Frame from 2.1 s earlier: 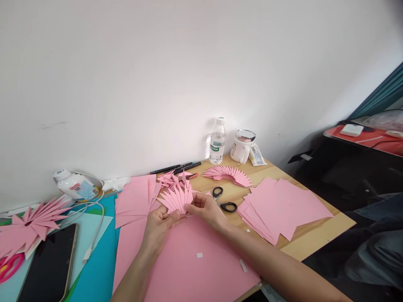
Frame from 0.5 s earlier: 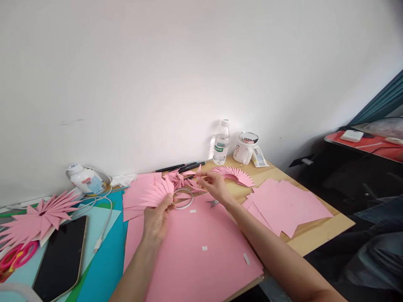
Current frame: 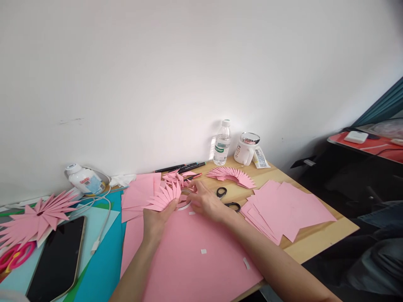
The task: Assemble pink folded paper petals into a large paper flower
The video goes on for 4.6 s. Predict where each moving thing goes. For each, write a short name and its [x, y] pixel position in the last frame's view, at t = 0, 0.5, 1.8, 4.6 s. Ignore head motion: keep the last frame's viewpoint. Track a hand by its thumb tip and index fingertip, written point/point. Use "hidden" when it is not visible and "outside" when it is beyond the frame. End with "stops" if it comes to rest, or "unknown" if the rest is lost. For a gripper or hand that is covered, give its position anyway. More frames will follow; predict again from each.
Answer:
partly assembled pink paper flower: [164, 197] [173, 211] hidden [174, 200]
white tape roll: [183, 201] [186, 188] hidden [185, 208]
black-handled scissors: [225, 200] [225, 200] [226, 190] [235, 212]
left hand: [177, 199]/[171, 195] [188, 211]/[181, 205] unknown
right hand: [196, 203]/[186, 204] [199, 181]/[193, 173] [225, 193]/[216, 177] [224, 195]/[220, 197]

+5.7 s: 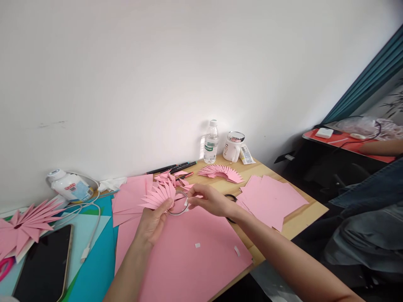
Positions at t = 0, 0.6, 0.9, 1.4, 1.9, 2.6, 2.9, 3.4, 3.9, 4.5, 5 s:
small white piece of tape: [186, 201] [176, 202] [175, 202] [175, 203] [175, 203] hidden hidden hidden hidden hidden hidden
right hand: [189, 200]/[193, 204] [179, 200]/[180, 204] [178, 201]/[180, 205] [177, 202]/[180, 207] [177, 203]/[179, 207] [176, 204]/[179, 207] [174, 205]/[183, 198] [176, 197]/[179, 201] [176, 199]/[176, 201] [174, 201]/[178, 199] [175, 199]/[180, 199]

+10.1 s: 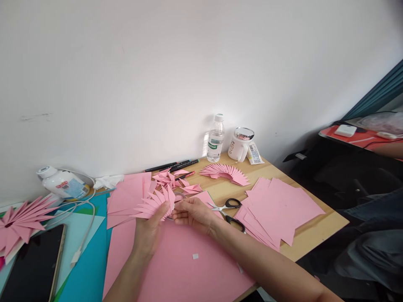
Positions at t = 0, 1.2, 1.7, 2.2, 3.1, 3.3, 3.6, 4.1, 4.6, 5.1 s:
folded pink paper petal: hidden [195, 177] [183, 192] [184, 194] [176, 198] [177, 198] [175, 200] stops
right hand: [172, 205]/[175, 211] [195, 179]/[194, 179] [185, 193]/[179, 192] [182, 198]/[178, 192] [177, 207]/[175, 203] [176, 209]/[175, 204] [174, 213]/[172, 206] [172, 212]/[173, 207] [172, 212]/[173, 204] [174, 215]/[174, 208]

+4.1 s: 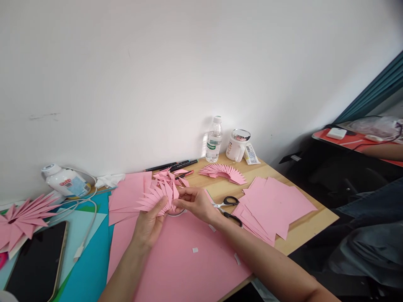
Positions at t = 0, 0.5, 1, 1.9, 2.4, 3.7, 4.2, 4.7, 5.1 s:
left hand: [169, 197]/[158, 184] [169, 198]/[160, 186] [167, 198]/[162, 190] [169, 198]/[163, 190] [171, 198]/[164, 192] [174, 199]/[165, 190] [172, 198]/[161, 187] [174, 198]/[164, 187] [173, 198]/[163, 189]
right hand: [174, 205]/[173, 202] [174, 205]/[174, 199] [175, 208]/[175, 202] [176, 207]/[175, 201] [177, 202]/[175, 199] [177, 196]/[177, 199] stops

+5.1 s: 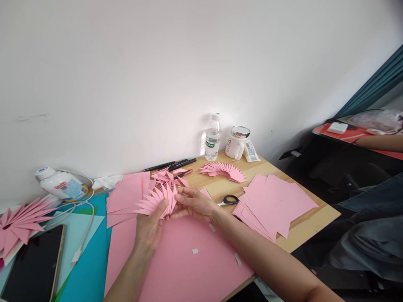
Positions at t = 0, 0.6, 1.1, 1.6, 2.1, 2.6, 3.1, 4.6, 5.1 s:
left hand: [171, 199]/[161, 191] [170, 199]/[160, 191] [170, 199]/[160, 193] [169, 198]/[160, 194] [169, 199]/[162, 198] [172, 200]/[164, 198] [171, 201]/[164, 200] [173, 201]/[169, 202] [172, 202]/[169, 204]
right hand: [176, 196]/[177, 197] [175, 196]/[176, 196] [175, 197]/[175, 195] [172, 209]/[172, 199] [168, 211]/[174, 202] [175, 208]/[175, 204] [170, 207]/[178, 203] [174, 203]/[178, 201] [174, 205]/[177, 202]

